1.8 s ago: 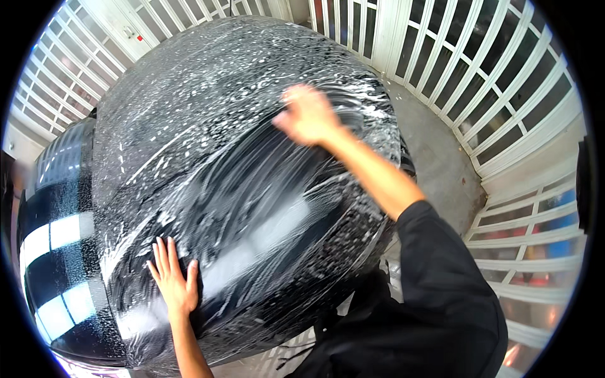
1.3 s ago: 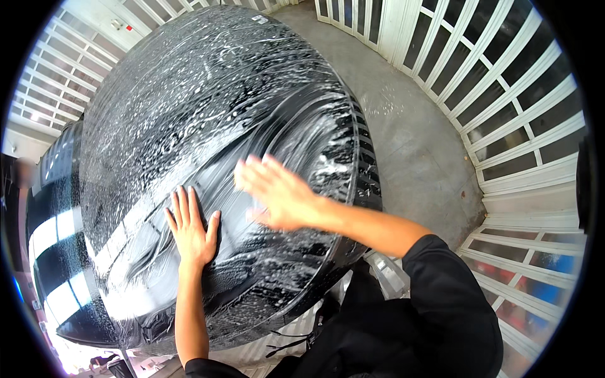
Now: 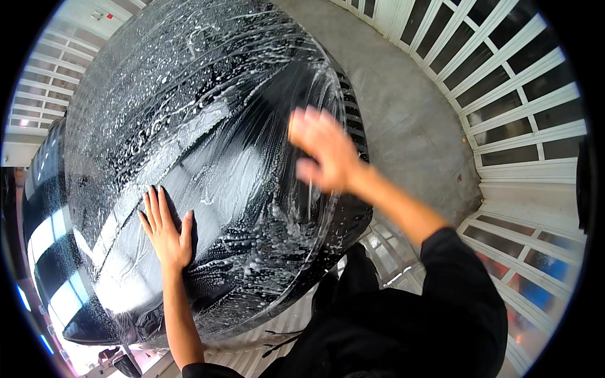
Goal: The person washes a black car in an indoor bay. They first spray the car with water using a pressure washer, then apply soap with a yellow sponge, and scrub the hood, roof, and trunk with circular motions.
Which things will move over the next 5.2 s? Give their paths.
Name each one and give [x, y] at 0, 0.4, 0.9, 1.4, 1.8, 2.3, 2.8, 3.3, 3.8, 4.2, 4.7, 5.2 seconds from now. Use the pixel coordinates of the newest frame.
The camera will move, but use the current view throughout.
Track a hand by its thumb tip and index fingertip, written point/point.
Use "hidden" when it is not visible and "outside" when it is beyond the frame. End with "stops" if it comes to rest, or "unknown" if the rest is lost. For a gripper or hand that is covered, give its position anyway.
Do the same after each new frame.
small yellow-orange sponge: [295, 128] [309, 147] [252, 274] [199, 274] [171, 304] [151, 276] [146, 252] [142, 225] [218, 145] [303, 64] [320, 80] [290, 215]
left hand: [187, 213]/[158, 188] [185, 212]/[158, 188] [192, 206]/[162, 183] [174, 291]/[155, 277] [153, 301]/[138, 291] [152, 303]/[137, 294] [152, 302]/[136, 292] [153, 304]/[137, 294] [164, 281]/[142, 269] [209, 191]/[180, 162] [226, 155]/[201, 123] [218, 280]/[195, 259]
right hand: [297, 169]/[292, 133] [308, 179]/[312, 137] [262, 291]/[255, 267] [213, 296]/[204, 263] [191, 320]/[173, 295] [168, 290]/[153, 267] [146, 268]/[134, 241] [157, 248]/[148, 219] [221, 177]/[227, 151] [282, 99]/[292, 75] [309, 113]/[317, 82] [266, 244]/[278, 214]

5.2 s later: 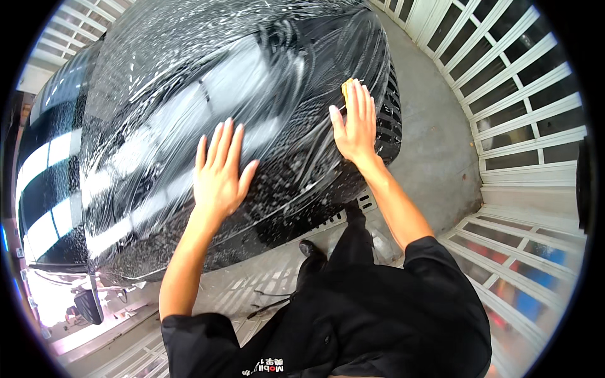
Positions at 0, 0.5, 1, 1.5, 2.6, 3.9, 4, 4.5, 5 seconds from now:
small yellow-orange sponge: [348, 91] [310, 142] [346, 105] [172, 218] [142, 229] [83, 171] [81, 153] [85, 102] [94, 90]
left hand: [251, 161]/[235, 126] [129, 235]/[118, 224] [128, 241]/[118, 227] [137, 240]/[124, 229] [105, 258]/[96, 251] [99, 255]/[93, 249] [98, 254]/[93, 248] [96, 262]/[96, 256] [94, 262]/[95, 256]
right hand: [318, 119]/[336, 93] [266, 178]/[286, 144] [321, 131]/[347, 101] [180, 236]/[178, 208] [148, 246]/[138, 227] [93, 185]/[85, 171] [91, 168]/[86, 154] [89, 120]/[90, 110] [95, 98]/[97, 87]

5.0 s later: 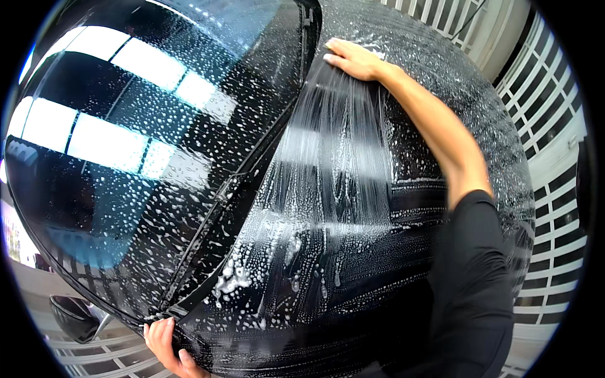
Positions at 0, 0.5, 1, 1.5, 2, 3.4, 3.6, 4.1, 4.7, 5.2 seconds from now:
small yellow-orange sponge: [333, 47] [288, 81] [304, 142] [353, 104] [476, 125] hidden hidden hidden [425, 63] [275, 117]
left hand: [186, 349]/[170, 319] [182, 350]/[165, 324] [178, 350]/[161, 325] [175, 341]/[160, 318] [174, 337]/[161, 314] [159, 329]/[151, 312] [159, 331]/[152, 313] [169, 341]/[157, 323] [175, 353]/[159, 331] [175, 340]/[161, 321]
right hand: [332, 61]/[331, 48] [301, 109]/[291, 87] [329, 168]/[311, 126] [359, 151]/[348, 113] [433, 136]/[438, 122] [422, 120]/[433, 123] [414, 102]/[424, 107] [405, 69]/[421, 75] [410, 61]/[423, 62] [293, 158]/[278, 124]

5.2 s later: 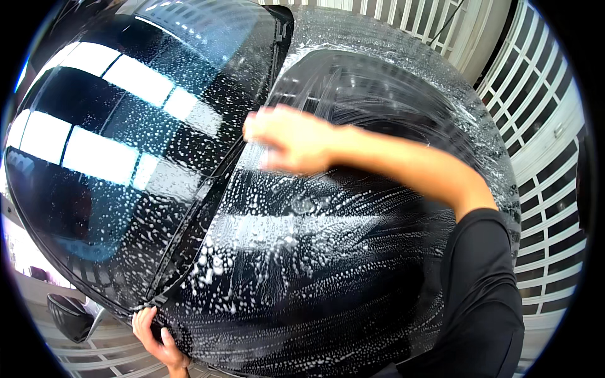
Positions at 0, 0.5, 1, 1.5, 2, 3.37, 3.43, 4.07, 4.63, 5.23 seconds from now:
small yellow-orange sponge: [251, 128] [288, 55] [252, 187] [295, 158] [308, 116] [334, 121] [331, 139] [466, 169] [482, 124] [407, 116]
left hand: [163, 328]/[151, 311] [160, 332]/[148, 316] [161, 333]/[149, 318] [159, 332]/[146, 317] [153, 325]/[141, 313] [151, 305]/[141, 295] [151, 307]/[141, 298] [145, 291]/[134, 282] [361, 331]/[338, 320] [374, 341]/[346, 338]
right hand: [265, 162]/[254, 134] [280, 68]/[286, 58] [292, 218]/[257, 186] [330, 179]/[309, 149] [330, 126]/[322, 104] [415, 104]/[420, 95] [409, 119]/[413, 104] [459, 189]/[463, 167] [467, 133]/[469, 130] [417, 134]/[404, 113]

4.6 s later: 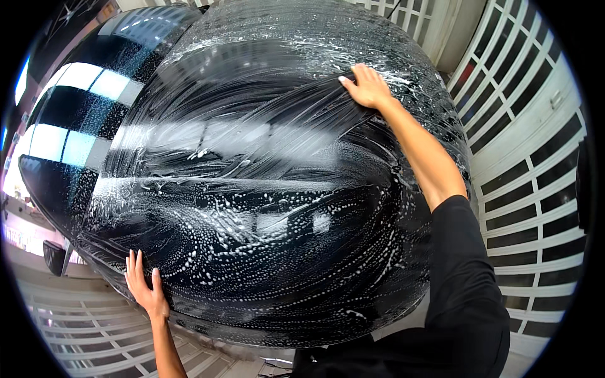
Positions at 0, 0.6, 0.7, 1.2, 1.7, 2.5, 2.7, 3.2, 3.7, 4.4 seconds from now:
small yellow-orange sponge: [357, 71] [228, 91] [244, 83] [328, 52] [288, 125] [365, 52] [354, 70] [335, 159] [251, 163] [204, 162]
left hand: [153, 270]/[136, 252] [159, 282]/[137, 267] [160, 280]/[137, 265] [161, 268]/[139, 253] [231, 238]/[199, 218] [265, 108]/[229, 106] [289, 102]/[254, 98] [344, 222]/[308, 227] [266, 230]/[225, 247] unknown
right hand: [324, 87]/[339, 84] [236, 105]/[237, 88] [277, 65]/[286, 58] [297, 74]/[307, 66] [309, 145]/[301, 119] [359, 69]/[355, 54] [360, 89]/[349, 67] [361, 169]/[330, 148] [290, 181]/[248, 166] [233, 186]/[199, 172]

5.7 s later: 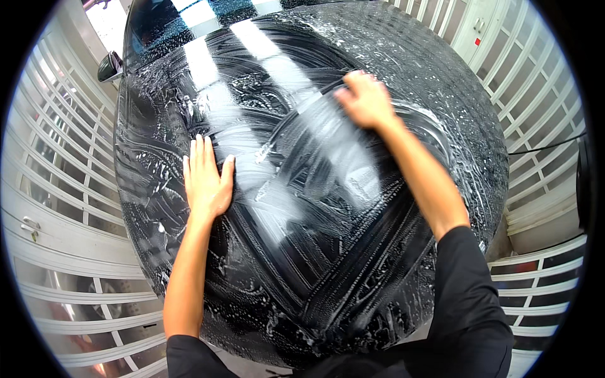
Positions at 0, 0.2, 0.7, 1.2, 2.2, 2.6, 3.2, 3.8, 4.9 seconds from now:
small yellow-orange sponge: [352, 79] [336, 90] [291, 124] [370, 119] [455, 172] [442, 192] [462, 218] [352, 220] [420, 230]
left hand: [232, 156]/[206, 135] [225, 161]/[200, 140] [220, 160]/[196, 140] [211, 159]/[189, 140] [410, 164]/[400, 131] [395, 161]/[382, 128] [351, 223]/[341, 184] [284, 271]/[262, 240] [276, 257]/[254, 229]
right hand: [339, 97]/[349, 81] [270, 102]/[280, 83] [308, 136]/[312, 109] [370, 146]/[377, 119] [435, 200]/[447, 175] [427, 222]/[438, 193] [445, 240]/[461, 219] [346, 250]/[365, 211] [394, 247]/[418, 225]

